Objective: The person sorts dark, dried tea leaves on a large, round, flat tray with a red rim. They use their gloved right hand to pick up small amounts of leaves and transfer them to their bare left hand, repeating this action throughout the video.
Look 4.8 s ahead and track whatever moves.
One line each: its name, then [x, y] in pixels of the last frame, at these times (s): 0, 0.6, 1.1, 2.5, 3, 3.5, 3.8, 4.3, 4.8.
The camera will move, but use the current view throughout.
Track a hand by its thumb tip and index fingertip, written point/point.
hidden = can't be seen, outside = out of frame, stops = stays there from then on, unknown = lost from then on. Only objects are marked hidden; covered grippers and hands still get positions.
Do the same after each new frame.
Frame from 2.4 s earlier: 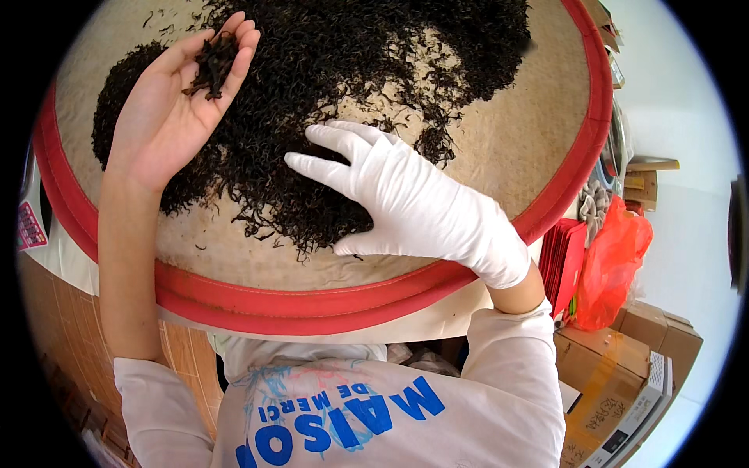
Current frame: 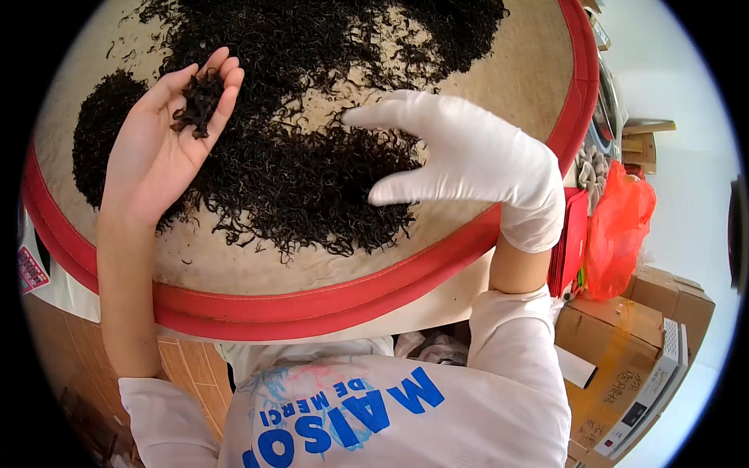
small bunch of dried tea leaves: [199, 102] [185, 88] [183, 85] [186, 85] [183, 83] [180, 81] [187, 86] stops
left hand: [188, 69]/[229, 57] [170, 60]/[212, 38] stops
right hand: [386, 187]/[362, 115] [309, 143]/[311, 102] [351, 110]/[330, 99] [331, 89]/[323, 102] [347, 82]/[336, 85] [340, 115]/[319, 66] [286, 146]/[284, 127] [347, 53]/[315, 58] [347, 60]/[323, 71]

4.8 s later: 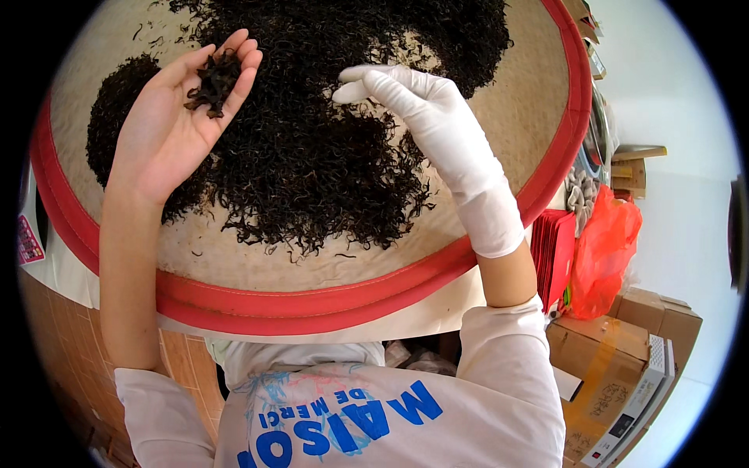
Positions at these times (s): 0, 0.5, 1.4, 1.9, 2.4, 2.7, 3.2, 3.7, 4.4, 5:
small bunch of dried tea leaves: [215, 82] [206, 75] [235, 95] [231, 92] [241, 98] [251, 111] [253, 114] [138, 70] [147, 70] [180, 73]
left hand: [205, 51]/[243, 37] [195, 45]/[234, 26] [229, 58]/[264, 52] [225, 56]/[261, 49] [235, 61]/[270, 56] [248, 70]/[281, 73] [241, 82]/[269, 77] [127, 62]/[137, 36] [136, 58]/[145, 37] [167, 55]/[186, 38]
right hand: [373, 79]/[347, 87] [369, 97]/[364, 87] [373, 78]/[365, 79] [356, 109]/[352, 100] [368, 81]/[350, 79] [358, 87]/[341, 74] [311, 68]/[304, 37] [244, 115]/[220, 72] [312, 89]/[288, 75] [220, 106]/[200, 92]

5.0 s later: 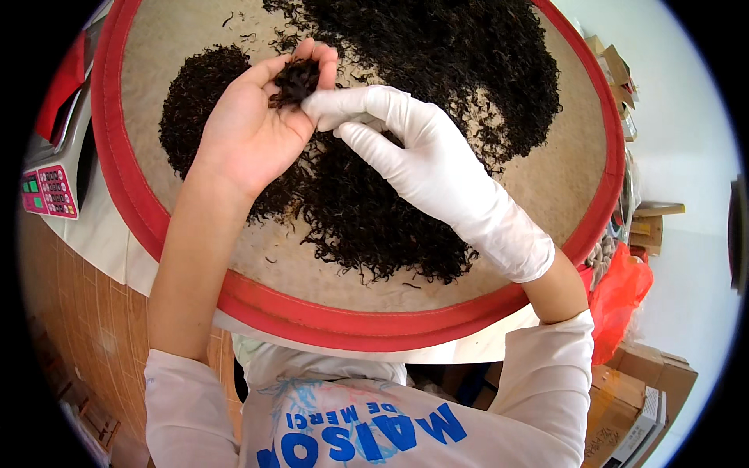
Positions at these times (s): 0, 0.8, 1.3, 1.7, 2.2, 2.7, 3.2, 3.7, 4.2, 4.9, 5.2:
small bunch of dried tea leaves: [296, 82] [284, 80] [292, 77] [290, 78] [287, 77] [284, 80] [287, 77] [277, 75] stops
left hand: [284, 58]/[310, 49] [275, 56]/[294, 47] [284, 55]/[310, 42] [280, 54]/[310, 40] [281, 54]/[310, 41] [278, 54]/[309, 42] [280, 51]/[309, 41] [268, 54]/[297, 39] stops
right hand: [347, 133]/[324, 111] [447, 164]/[430, 134] [390, 175]/[376, 142] [446, 145]/[431, 125] [413, 157]/[401, 140] [461, 159]/[446, 141] [458, 150]/[440, 144] [433, 217]/[412, 214] [433, 241]/[423, 239] [418, 232]/[416, 224] [425, 207]/[426, 201]

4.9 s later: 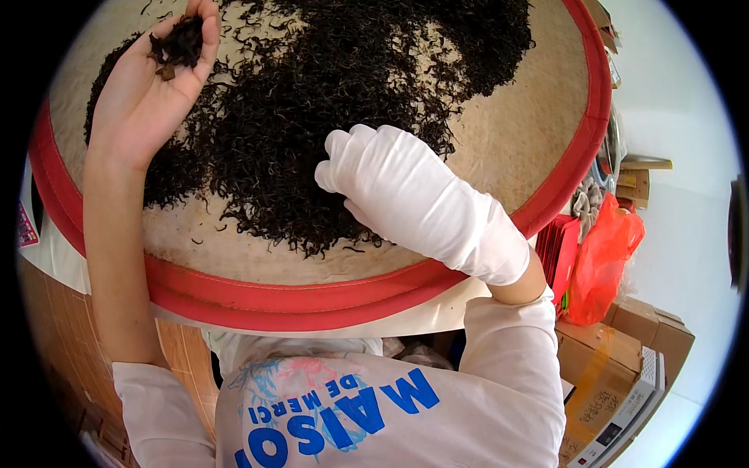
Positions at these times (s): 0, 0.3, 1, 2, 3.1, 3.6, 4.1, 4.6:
small bunch of dried tea leaves: [178, 46] [176, 46] [180, 46] [181, 45] [182, 46] [190, 46] [267, 95] [237, 70]
left hand: [167, 27]/[195, 6] [167, 26]/[197, 3] [170, 23]/[200, 2] [173, 21]/[203, 1] [172, 23]/[200, 2] [180, 22]/[210, 2] [267, 54]/[297, 57] [232, 38]/[272, 32]
right hand: [356, 188]/[351, 178] [353, 156]/[354, 148] [354, 85]/[320, 85] [406, 63]/[379, 37] [314, 108]/[316, 90] [334, 79]/[330, 77] [336, 59]/[315, 59] [371, 152]/[358, 103]

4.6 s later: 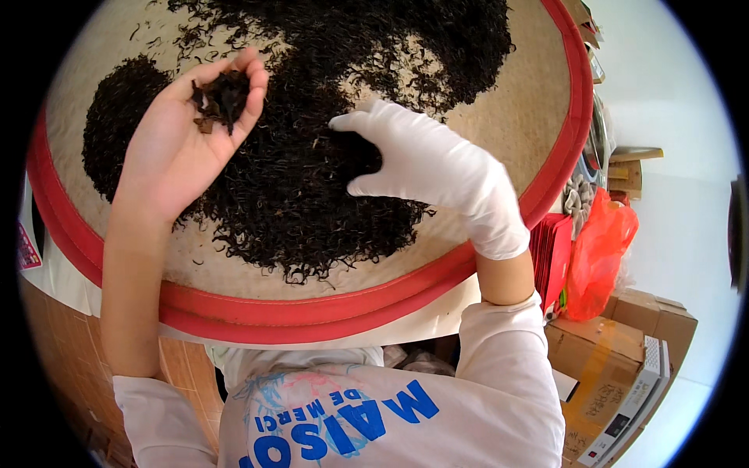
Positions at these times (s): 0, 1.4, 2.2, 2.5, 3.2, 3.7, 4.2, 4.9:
small bunch of dried tea leaves: [222, 98] [219, 99] [255, 126] [252, 121] [242, 107] [218, 88] [217, 86] [232, 100]
left hand: [216, 68]/[253, 58] [216, 65]/[248, 56] [255, 79]/[293, 88] [253, 75]/[292, 85] [234, 67]/[275, 64] [209, 54]/[244, 41] [206, 52]/[244, 37] [227, 64]/[261, 59]
right hand: [356, 169]/[341, 122] [326, 124]/[324, 110] [333, 99]/[333, 84] [342, 90]/[331, 64] [327, 120]/[325, 105] [288, 212]/[293, 203] [292, 200]/[291, 193] [315, 104]/[304, 123]

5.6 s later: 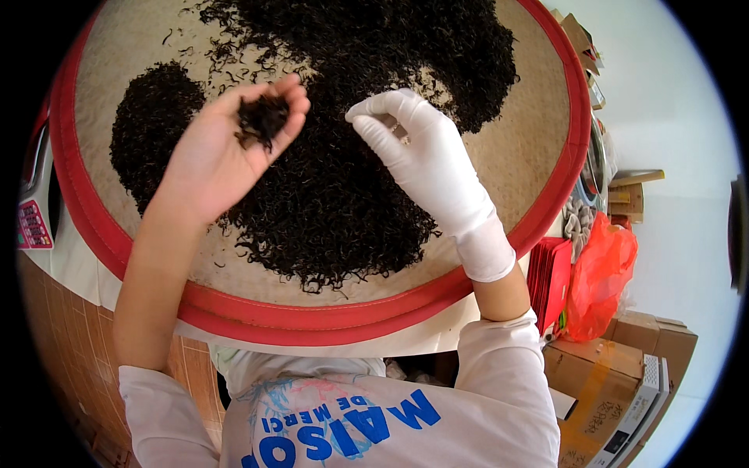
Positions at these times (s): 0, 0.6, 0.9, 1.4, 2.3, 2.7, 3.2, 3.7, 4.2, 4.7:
small bunch of dried tea leaves: [261, 121] [230, 96] [225, 95] [234, 93] [237, 90] [232, 88] [227, 89] [221, 91] stops
left hand: [260, 84]/[292, 82] [223, 67]/[256, 55] [216, 67]/[251, 53] [224, 66]/[258, 51] [229, 61]/[264, 47] [223, 59]/[256, 45] [220, 61]/[253, 47] [215, 64]/[249, 48] [211, 66]/[239, 52] [210, 65]/[238, 52]
right hand: [363, 126]/[358, 112] [344, 266]/[330, 248] [371, 178]/[383, 113] [298, 208]/[289, 198] [286, 218]/[276, 140] [328, 148]/[324, 115] [392, 139]/[372, 123] [415, 153]/[407, 148] [380, 182]/[380, 170] [390, 162]/[390, 157]

